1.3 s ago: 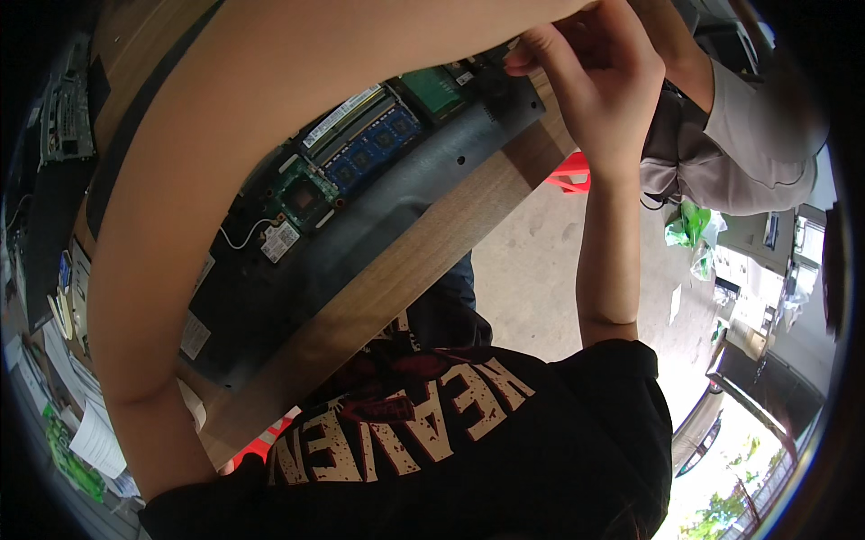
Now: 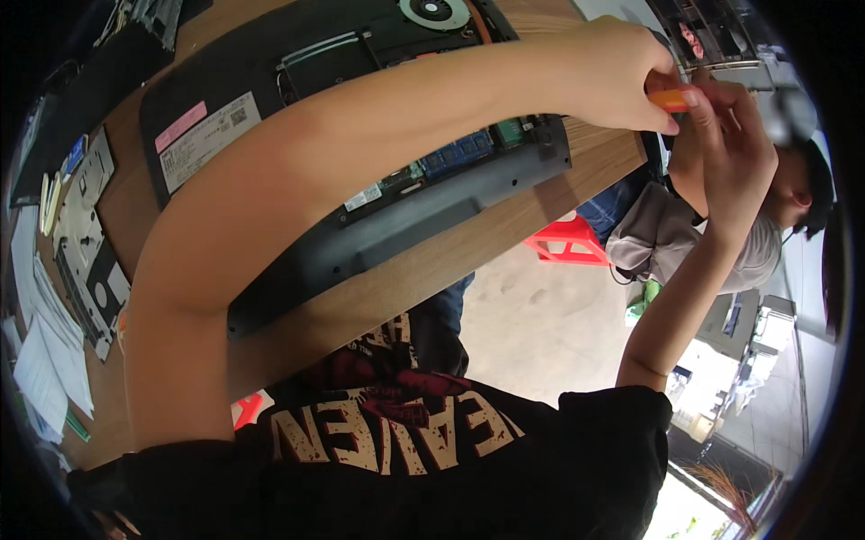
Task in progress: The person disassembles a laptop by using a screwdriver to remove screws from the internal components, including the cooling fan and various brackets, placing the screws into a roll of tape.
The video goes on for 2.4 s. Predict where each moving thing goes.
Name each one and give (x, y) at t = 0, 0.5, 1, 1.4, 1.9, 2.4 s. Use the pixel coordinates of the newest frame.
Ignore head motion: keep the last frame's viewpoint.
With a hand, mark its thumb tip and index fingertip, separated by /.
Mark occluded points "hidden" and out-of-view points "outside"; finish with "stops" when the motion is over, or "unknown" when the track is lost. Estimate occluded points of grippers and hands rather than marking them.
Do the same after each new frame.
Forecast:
orange-handled screwdriver: (668, 101) (668, 99) (662, 101) (668, 100) (668, 109) (683, 114)
left hand: (673, 133)/(656, 96) (660, 114)/(650, 104) (650, 120)/(656, 95) (636, 101)/(632, 89) (657, 129)/(649, 103) (687, 116)/(689, 71)
right hand: (696, 90)/(698, 73) (687, 97)/(683, 80) (686, 104)/(678, 78) (705, 79)/(684, 68) (677, 60)/(684, 84) (706, 83)/(706, 70)

